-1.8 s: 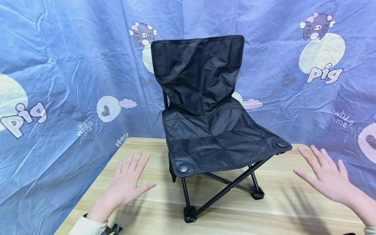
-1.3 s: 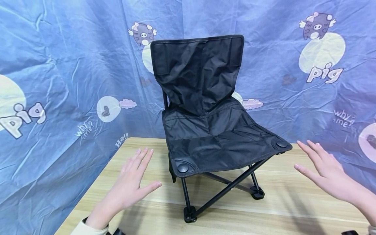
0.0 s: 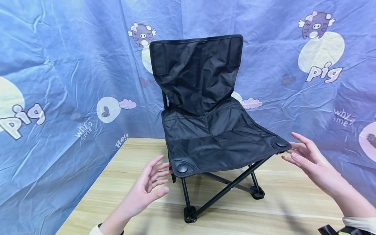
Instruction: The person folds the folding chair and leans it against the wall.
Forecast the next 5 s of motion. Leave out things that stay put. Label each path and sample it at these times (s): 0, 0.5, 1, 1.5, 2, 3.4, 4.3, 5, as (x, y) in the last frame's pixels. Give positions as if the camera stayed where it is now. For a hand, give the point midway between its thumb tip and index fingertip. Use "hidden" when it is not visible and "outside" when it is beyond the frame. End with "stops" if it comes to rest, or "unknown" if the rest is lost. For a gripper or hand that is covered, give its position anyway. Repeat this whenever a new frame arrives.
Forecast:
left hand: (169, 172) (176, 172) (183, 171) (183, 171) (183, 170) (183, 162) (184, 155) (186, 150)
right hand: (299, 145) (291, 145) (287, 146) (289, 146) (290, 147) (288, 141) (285, 136) (284, 134)

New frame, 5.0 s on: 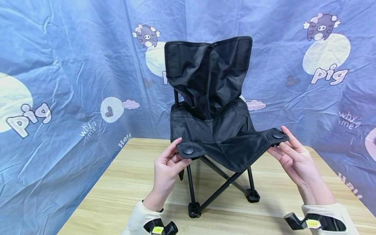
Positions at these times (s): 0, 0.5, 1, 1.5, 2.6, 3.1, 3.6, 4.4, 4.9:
black folding camping chair: (211, 122) (213, 122) (214, 122) (215, 122) (216, 122) (218, 123) stops
left hand: (189, 151) (192, 148) (193, 145) (193, 143) (195, 139) (197, 137) (200, 135) (201, 133) (203, 132)
right hand: (289, 136) (289, 135) (289, 134) (287, 133) (284, 132) (284, 131) (284, 130) (283, 129) (280, 128)

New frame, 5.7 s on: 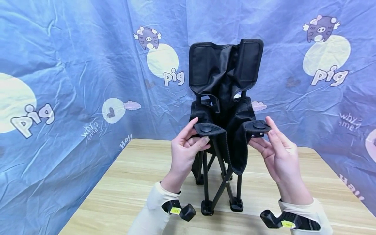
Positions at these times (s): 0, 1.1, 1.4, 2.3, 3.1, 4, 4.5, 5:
left hand: (207, 128) (212, 127) (213, 127) (214, 126) (210, 134) (192, 157) (195, 172) (200, 187)
right hand: (274, 126) (265, 125) (264, 125) (262, 126) (269, 131) (269, 152) (259, 168) (251, 183)

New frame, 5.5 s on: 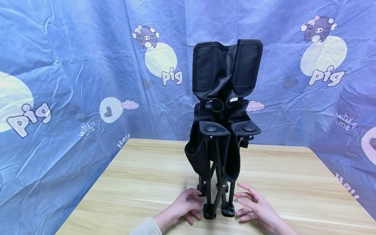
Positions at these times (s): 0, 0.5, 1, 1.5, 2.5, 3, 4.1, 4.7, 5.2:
black folding camping chair: (222, 122) (222, 122) (222, 122) (221, 122) (221, 121) (221, 120) (220, 117) (219, 115) (219, 113)
left hand: (206, 203) (212, 209) (213, 211) (214, 212) (215, 213) (215, 211) (215, 204) (215, 199) (215, 196)
right hand: (243, 195) (236, 201) (233, 207) (233, 210) (232, 208) (233, 207) (231, 200) (231, 196) (231, 193)

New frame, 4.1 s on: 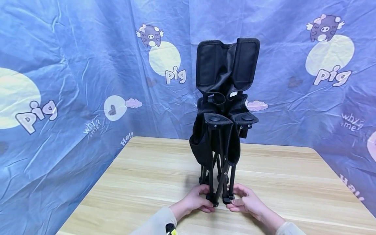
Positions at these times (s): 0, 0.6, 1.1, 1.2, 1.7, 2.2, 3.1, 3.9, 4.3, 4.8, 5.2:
black folding camping chair: (223, 116) (222, 114) (222, 113) (222, 112) (221, 110) (220, 108) (219, 106) (218, 104) (218, 102) stops
left hand: (217, 202) (217, 198) (217, 195) (217, 194) (217, 191) (216, 187) (215, 181) (214, 176) (214, 173) (214, 170) (213, 168)
right hand: (233, 199) (233, 196) (234, 192) (233, 191) (233, 188) (233, 184) (232, 179) (231, 174) (231, 171) (230, 168) (230, 166)

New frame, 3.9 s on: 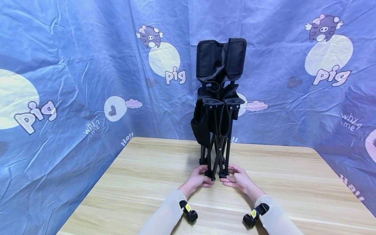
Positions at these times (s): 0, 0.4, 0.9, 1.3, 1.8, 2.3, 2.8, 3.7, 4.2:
left hand: (214, 176) (214, 173) (213, 170) (213, 168) (212, 165) (211, 163) (210, 161) stops
right hand: (231, 174) (230, 171) (230, 168) (229, 166) (228, 164) (228, 162) (228, 161) stops

